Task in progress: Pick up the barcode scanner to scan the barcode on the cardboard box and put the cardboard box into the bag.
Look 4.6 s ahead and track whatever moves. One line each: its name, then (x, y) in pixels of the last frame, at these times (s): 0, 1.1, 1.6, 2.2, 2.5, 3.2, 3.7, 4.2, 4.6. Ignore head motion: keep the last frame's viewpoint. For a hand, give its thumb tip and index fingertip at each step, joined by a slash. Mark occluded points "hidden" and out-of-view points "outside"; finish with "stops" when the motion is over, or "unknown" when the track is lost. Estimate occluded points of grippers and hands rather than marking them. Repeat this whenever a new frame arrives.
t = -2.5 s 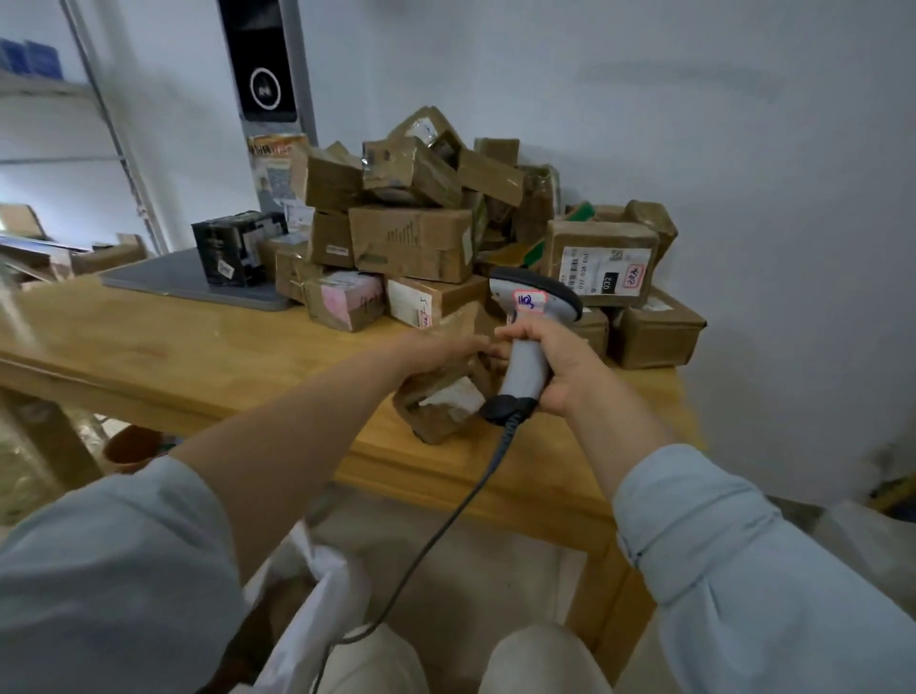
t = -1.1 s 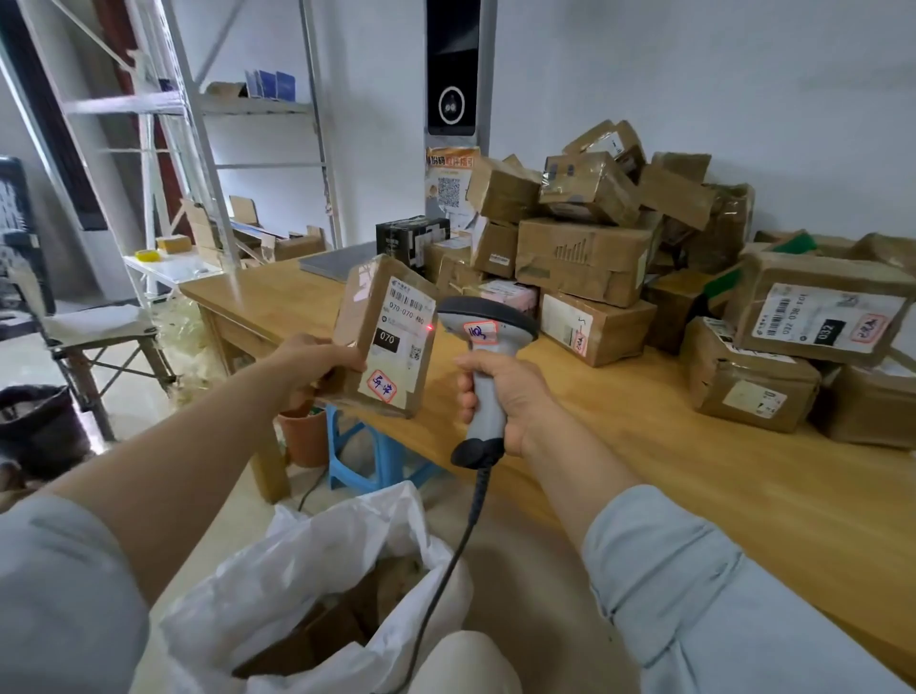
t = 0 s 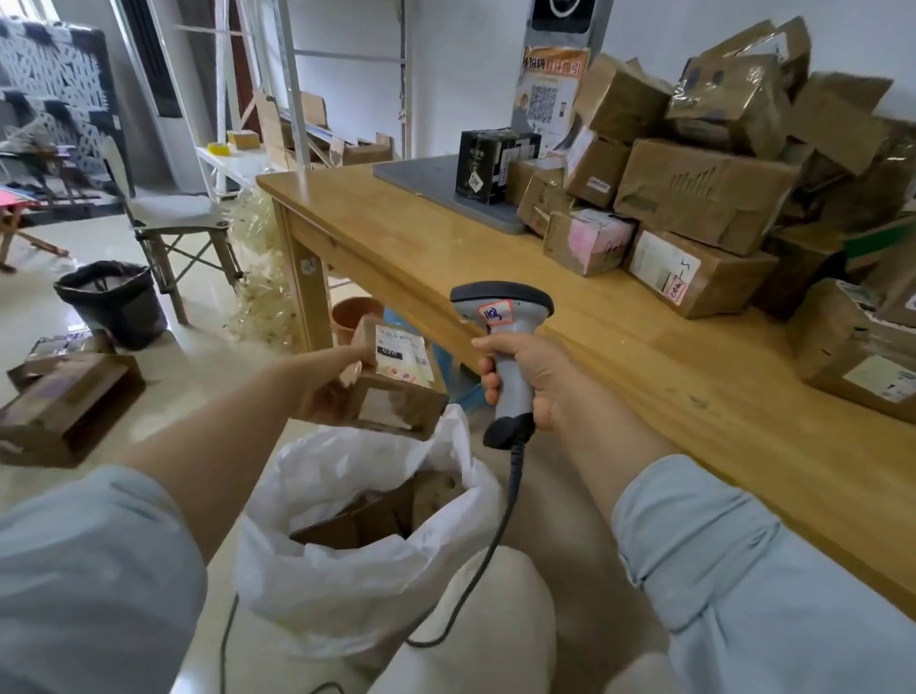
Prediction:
gray and black barcode scanner: (507, 348) (550, 316) (821, 183) (856, 148) (885, 163) (734, 309) (676, 318) (564, 268) (530, 271)
small cardboard box with 070 label: (396, 378) (373, 494) stops
taped cardboard box with 060 label: (727, 104) (727, 104) (727, 104) (748, 115) (752, 86) (578, 290) (543, 265) (434, 258) (411, 265)
left hand: (382, 369)/(366, 401) (451, 302)/(444, 316) (668, 157)/(661, 157) (736, 112)/(781, 30) (730, 136)/(748, 55) (568, 267)/(515, 244) (534, 206)/(504, 219) (468, 185)/(431, 175) (441, 192)/(402, 189)
right hand: (469, 349)/(481, 355) (510, 315)/(522, 318) (769, 175)/(779, 178) (812, 142)/(809, 148) (829, 155)/(837, 157) (686, 300)/(688, 303) (630, 315)/(640, 322) (540, 300)/(553, 270) (511, 305)/(518, 277)

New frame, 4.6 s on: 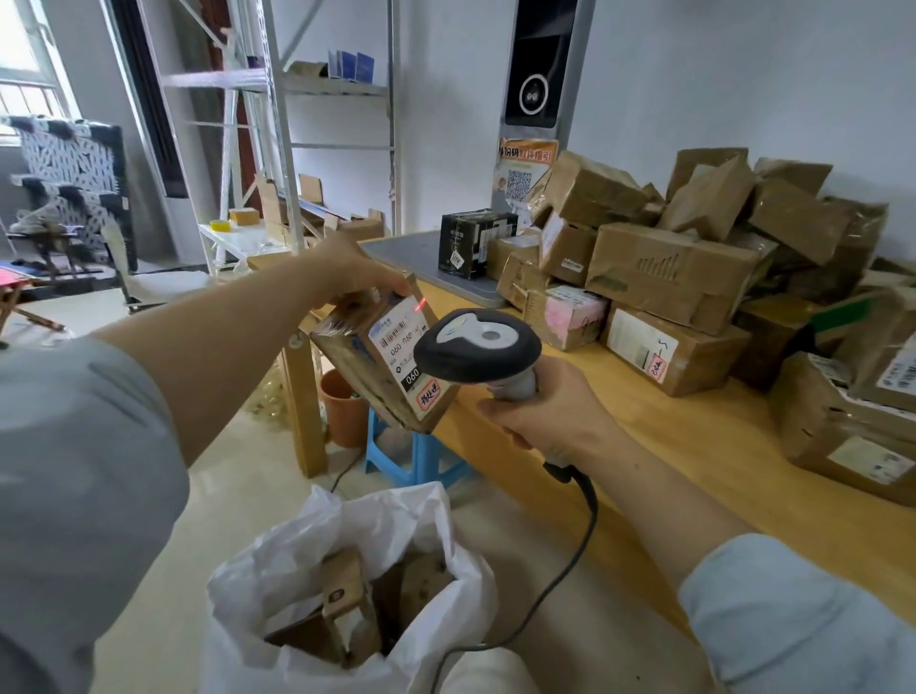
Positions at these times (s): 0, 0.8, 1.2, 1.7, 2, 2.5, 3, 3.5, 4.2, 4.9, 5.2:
gray and black barcode scanner: (497, 372) (440, 455) (441, 469) (517, 418) (762, 411) outside outside outside outside (670, 376) (593, 360)
taped cardboard box with 060 label: (386, 355) (336, 495) (378, 536) (402, 591) stops
cardboard box with 032 label: (884, 351) (884, 351) (884, 351) (884, 351) (884, 351) outside outside outside (888, 330) (559, 314) (490, 313)
left hand: (413, 287)/(376, 283) (328, 451)/(306, 468) (375, 494)/(340, 509) (426, 375)/(408, 362) (645, 363)/(633, 348) outside/(886, 280) (913, 350)/(903, 324) outside/(840, 306) (839, 336)/(822, 302) (559, 264)/(543, 261) (489, 261)/(469, 259)
right hand: (480, 405)/(484, 380) (408, 477)/(417, 470) (411, 485)/(418, 484) (479, 405)/(483, 422) (709, 388)/(708, 404) outside outside outside outside (628, 390)/(642, 390) (561, 385)/(576, 384)

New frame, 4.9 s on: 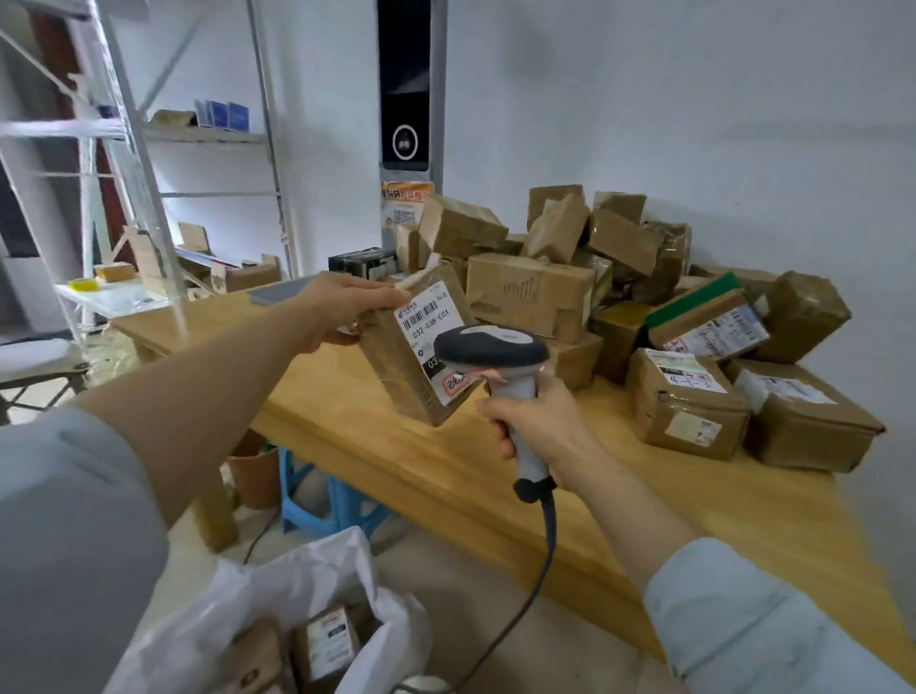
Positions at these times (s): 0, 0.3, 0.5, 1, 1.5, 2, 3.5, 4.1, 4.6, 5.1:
gray and black barcode scanner: (508, 386) (443, 382) (422, 381) (378, 393) (332, 503) (346, 555) (339, 564) (236, 500) (237, 570) (251, 585)
cardboard box with 032 label: (422, 343) (357, 351) (334, 358) (279, 372) (200, 558) (276, 570) (137, 655) stops
white woven bag: (279, 630) (279, 630) (279, 630) (279, 630) (279, 630) (279, 630) (218, 585) (57, 571) (34, 641) (78, 595)
left hand: (409, 300)/(397, 298) (345, 303)/(329, 303) (320, 308)/(303, 309) (270, 326)/(248, 333) (189, 532)/(176, 556) (290, 614)/(252, 557) (113, 670)/(106, 682) outside outside (147, 657)/(165, 645)
right hand: (477, 404)/(487, 402) (419, 409)/(431, 406) (400, 410)/(408, 397) (352, 422)/(358, 411) (304, 521)/(307, 515) (331, 578)/(330, 575) (327, 579)/(336, 571) (216, 517)/(233, 503) (229, 591)/(244, 561) (232, 609)/(238, 601)

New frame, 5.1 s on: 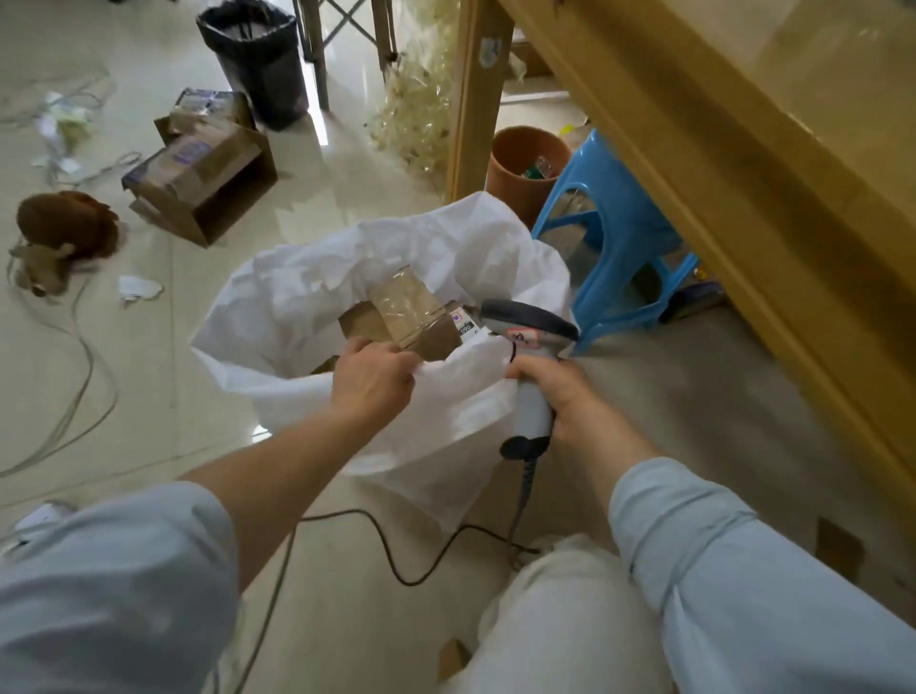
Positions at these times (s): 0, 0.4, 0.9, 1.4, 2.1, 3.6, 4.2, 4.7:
gray and black barcode scanner: (531, 365) (529, 363) (561, 364) (590, 390) (689, 421) hidden hidden hidden
white woven bag: (394, 358) (400, 362) (399, 396) (393, 398) (424, 406) hidden (618, 505) (618, 505)
left hand: (405, 363)/(421, 357) (442, 427)/(445, 427) (448, 497)/(473, 472) (497, 473)/(469, 388) (568, 464)/(554, 400) unknown
right hand: (503, 379)/(509, 372) (502, 375)/(511, 367) (535, 358)/(552, 366) (559, 386)/(563, 389) (647, 408)/(648, 415) unknown

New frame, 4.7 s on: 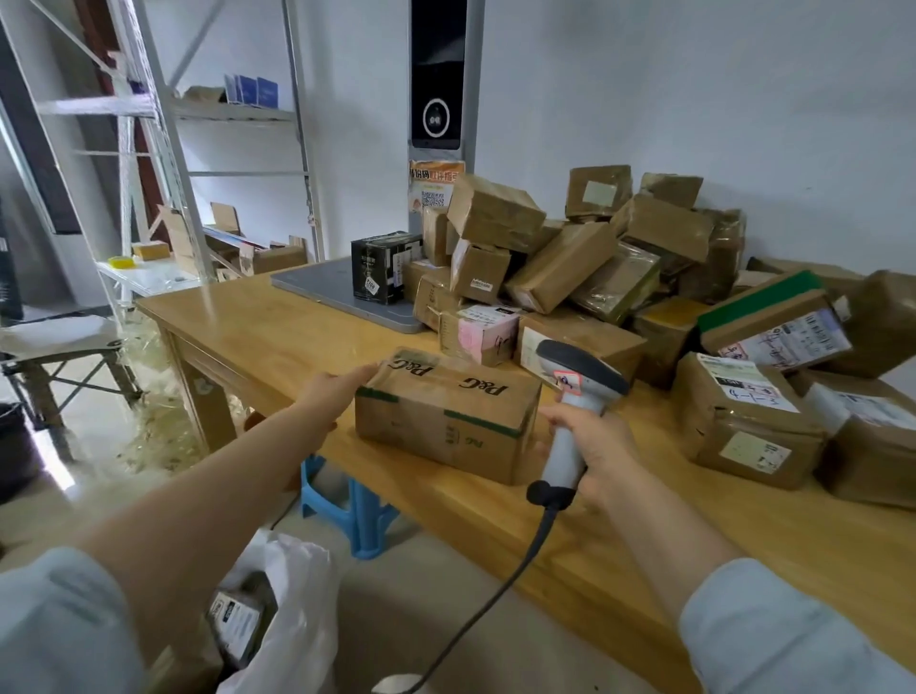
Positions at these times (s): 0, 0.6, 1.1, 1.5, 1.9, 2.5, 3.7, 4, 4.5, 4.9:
gray and black barcode scanner: (574, 412) (575, 378) (563, 402) (550, 388) (529, 394) (271, 424) (218, 470) (238, 497) (287, 474) (448, 396)
P&G cardboard box with green tape: (447, 414) (448, 380) (442, 396) (438, 389) (403, 369) (150, 390) (96, 503) (141, 591) (213, 674) (213, 674)
left hand: (376, 361)/(350, 386) (369, 383)/(372, 366) (368, 367)/(359, 368) (344, 364)/(355, 361) (328, 362)/(341, 308) (47, 395)/(114, 294) (35, 517)/(54, 443) (115, 596)/(82, 580) (210, 500)/(191, 486) (388, 391)/(363, 353)
right hand: (534, 408)/(548, 407) (537, 369)/(559, 370) (527, 392)/(545, 393) (511, 378)/(536, 374) (486, 387)/(503, 388) (235, 462)/(250, 443) (179, 507)/(192, 491) (196, 515)/(212, 512) (237, 487)/(262, 481) (408, 375)/(414, 402)

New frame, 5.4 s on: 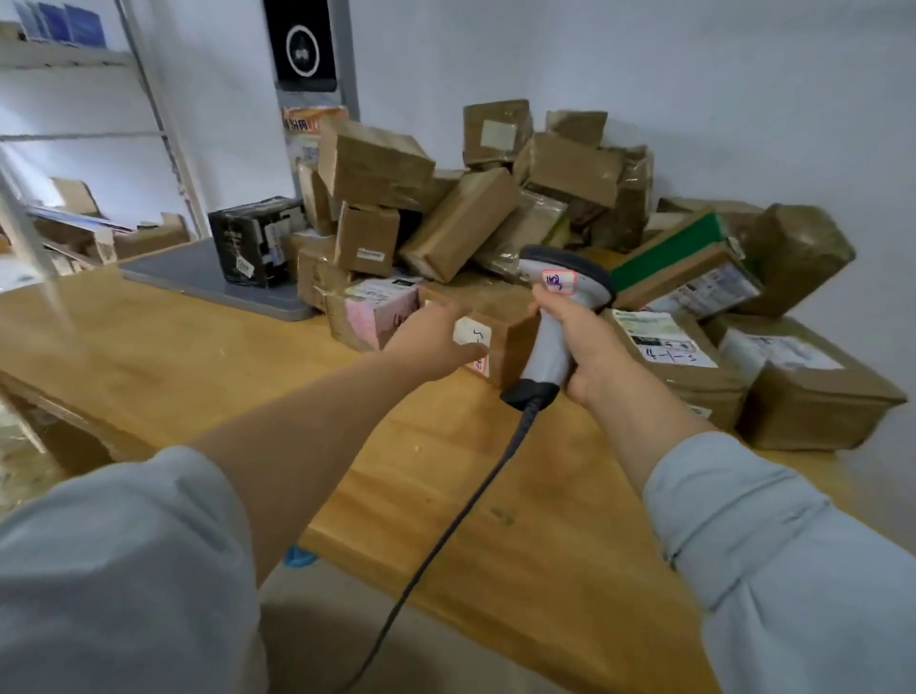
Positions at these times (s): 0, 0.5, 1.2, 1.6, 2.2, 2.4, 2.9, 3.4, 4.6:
gray and black barcode scanner: (555, 315) (550, 297) (483, 357) (530, 373) (543, 342) (537, 345) (487, 344) (339, 356) (98, 408)
cardboard box with white label marked -5: (487, 326) (480, 337) (439, 369) (450, 356) (467, 366) (460, 368) (420, 354) (275, 308) (78, 348)
left hand: (486, 343)/(467, 301) (496, 335)/(487, 310) (365, 384)/(372, 385) (412, 380)/(377, 357) (401, 347)/(394, 346) (407, 341)/(399, 347) (354, 336)/(341, 359) (213, 356)/(164, 330) outside
right hand: (521, 279)/(532, 312) (519, 281)/(519, 300) (440, 346)/(461, 357) (488, 365)/(510, 374) (501, 326)/(529, 335) (493, 330)/(514, 338) (438, 337)/(455, 337) (289, 347)/(300, 373) outside/(43, 424)

